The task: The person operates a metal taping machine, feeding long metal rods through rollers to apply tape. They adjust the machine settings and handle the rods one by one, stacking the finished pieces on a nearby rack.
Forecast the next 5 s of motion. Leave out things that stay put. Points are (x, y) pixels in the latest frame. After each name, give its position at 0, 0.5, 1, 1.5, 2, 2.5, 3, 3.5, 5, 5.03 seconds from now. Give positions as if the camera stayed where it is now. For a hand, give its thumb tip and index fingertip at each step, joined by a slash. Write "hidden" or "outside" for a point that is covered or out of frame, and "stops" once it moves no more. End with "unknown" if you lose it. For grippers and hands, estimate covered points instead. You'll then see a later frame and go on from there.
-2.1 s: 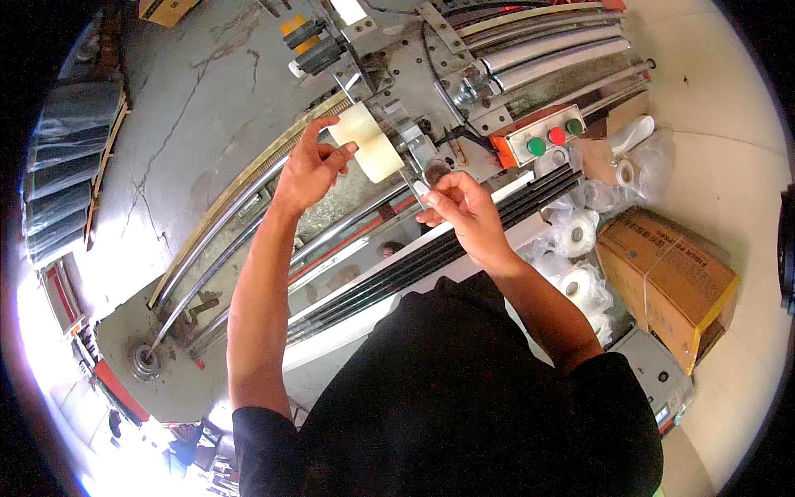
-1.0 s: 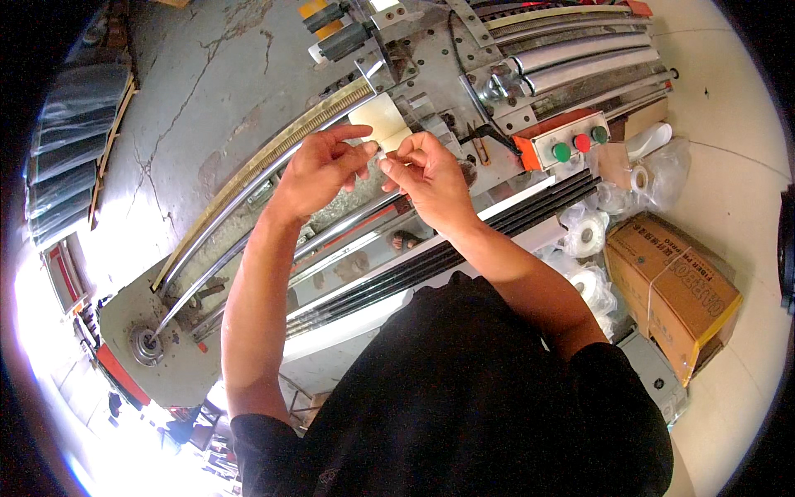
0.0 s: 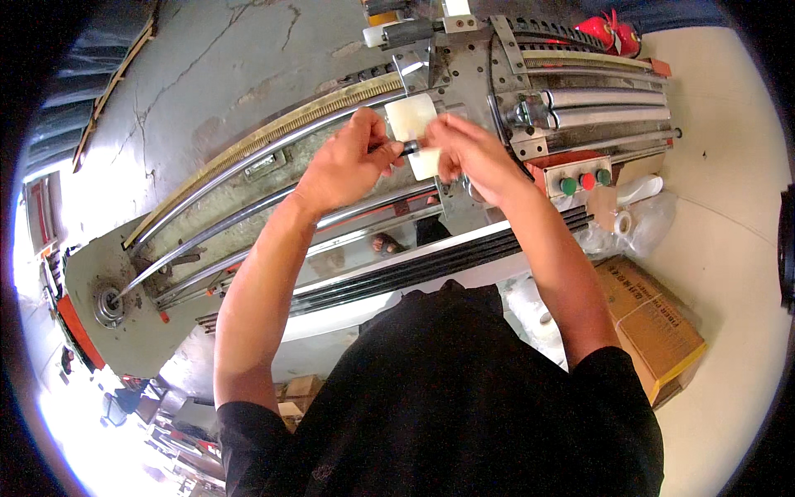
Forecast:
small white tape roll: (429, 144) (418, 167) (428, 182) (463, 257) hidden hidden hidden hidden (479, 180) (479, 180)
black tape-wrapped metal rod: (236, 216) (234, 217) (245, 211) (269, 196) (252, 217) (237, 232) (224, 229) (319, 284) (390, 284) (390, 284)
left hand: (394, 144)/(378, 144) (398, 145)/(378, 139) (408, 148)/(401, 143) (390, 141)/(380, 135) (404, 165)/(396, 155) (378, 181)/(355, 150) (149, 262)/(156, 256) (273, 329)/(257, 298) (251, 318)/(252, 312) (250, 317)/(251, 310)
right hand: (437, 123)/(425, 135) (445, 136)/(432, 151) (421, 161)/(415, 167) (463, 264)/(461, 248) (483, 211)/(483, 195) (317, 198)/(309, 186) (372, 145)/(365, 152) (588, 197)/(573, 190) (515, 232)/(519, 235) (515, 234)/(519, 238)

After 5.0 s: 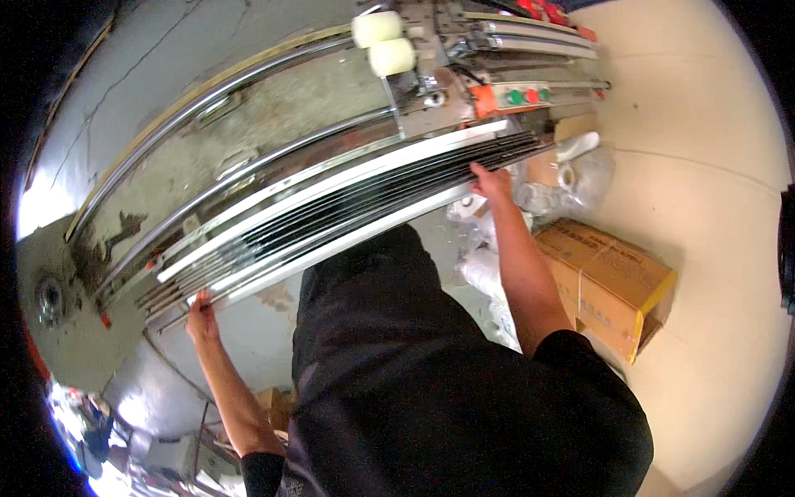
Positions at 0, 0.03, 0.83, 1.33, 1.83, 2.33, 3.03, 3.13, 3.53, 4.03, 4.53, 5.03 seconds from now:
black tape-wrapped metal rod: (348, 225) (349, 224) (327, 235) (307, 242) (293, 249) (275, 243) (275, 243) (275, 243) (275, 243) (275, 243) hidden hidden
black metal rod with bare steel end: hidden hidden hidden hidden hidden (270, 259) (288, 255) (289, 255) (268, 255) (323, 230) (456, 79) (457, 49)
left hand: (196, 296)/(197, 289) (195, 295)/(196, 287) (198, 296)/(201, 296) (204, 290)/(205, 291) (178, 308)/(176, 315) (162, 298)/(159, 301) (155, 305)/(159, 311) (155, 306)/(159, 312) (145, 318)/(149, 322) (154, 302)/(158, 299) (171, 191)/(174, 188) (197, 134)/(197, 134)
right hand: (471, 165)/(475, 170) (471, 167)/(476, 173) (451, 187)/(445, 181) (407, 213)/(405, 204) (408, 212)/(407, 206) (287, 267)/(285, 256) (283, 291)/(278, 271) (283, 287)/(278, 269) (261, 273)/(253, 259) (296, 253)/(289, 239) (433, 69)/(427, 61) (451, 48)/(446, 35)

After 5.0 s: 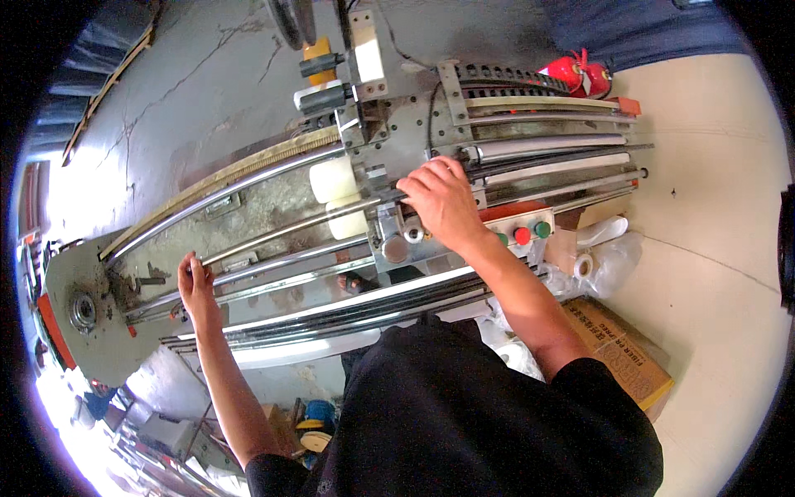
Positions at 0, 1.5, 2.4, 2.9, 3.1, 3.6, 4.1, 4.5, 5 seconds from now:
black metal rod with bare steel end: (429, 185) (421, 197) (412, 195) (406, 185) (408, 184) (408, 185) (413, 184) (436, 176) (415, 173)
left hand: (194, 261)/(195, 254) (322, 219)/(322, 219) (340, 215)/(319, 204) (341, 210)/(335, 196) (336, 205)/(326, 173) (330, 209)/(321, 176) (358, 231)/(344, 179) (349, 239)/(337, 184) (349, 234)/(342, 193)
right hand: (411, 198)/(405, 183) (404, 212)/(396, 193) (402, 205)/(396, 190) (398, 196)/(393, 178) (397, 195)/(392, 178) (394, 192)/(392, 173) (393, 195)/(394, 180) (439, 211)/(438, 183) (523, 248)/(528, 221)

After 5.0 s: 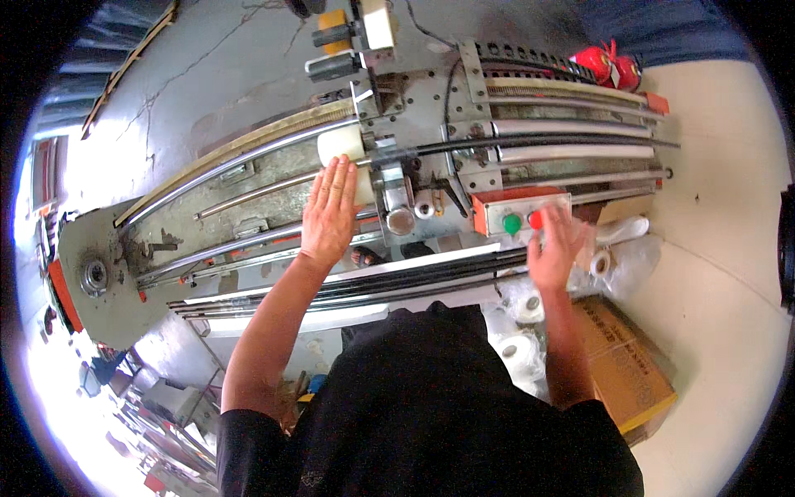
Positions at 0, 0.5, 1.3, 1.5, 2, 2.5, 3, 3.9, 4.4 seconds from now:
black metal rod with bare steel end: (429, 148) (401, 153) (300, 176) (259, 194) (194, 210) (182, 219) (202, 211) (193, 210) (188, 211)
left hand: (358, 207)/(351, 165) (360, 206)/(355, 164) (292, 215)/(283, 179) (250, 227)/(241, 195) (171, 252)/(156, 227) (152, 262)/(139, 242) (143, 255)/(125, 234) (136, 248)/(132, 239) (138, 246)/(133, 237)
right hand: (537, 235)/(544, 208) (415, 277)/(404, 267) (323, 289)/(314, 276) (266, 314)/(259, 299) (193, 328)/(185, 312) (392, 114)/(435, 96) (464, 117)/(483, 106) (431, 134)/(458, 107) (365, 150)/(392, 117)

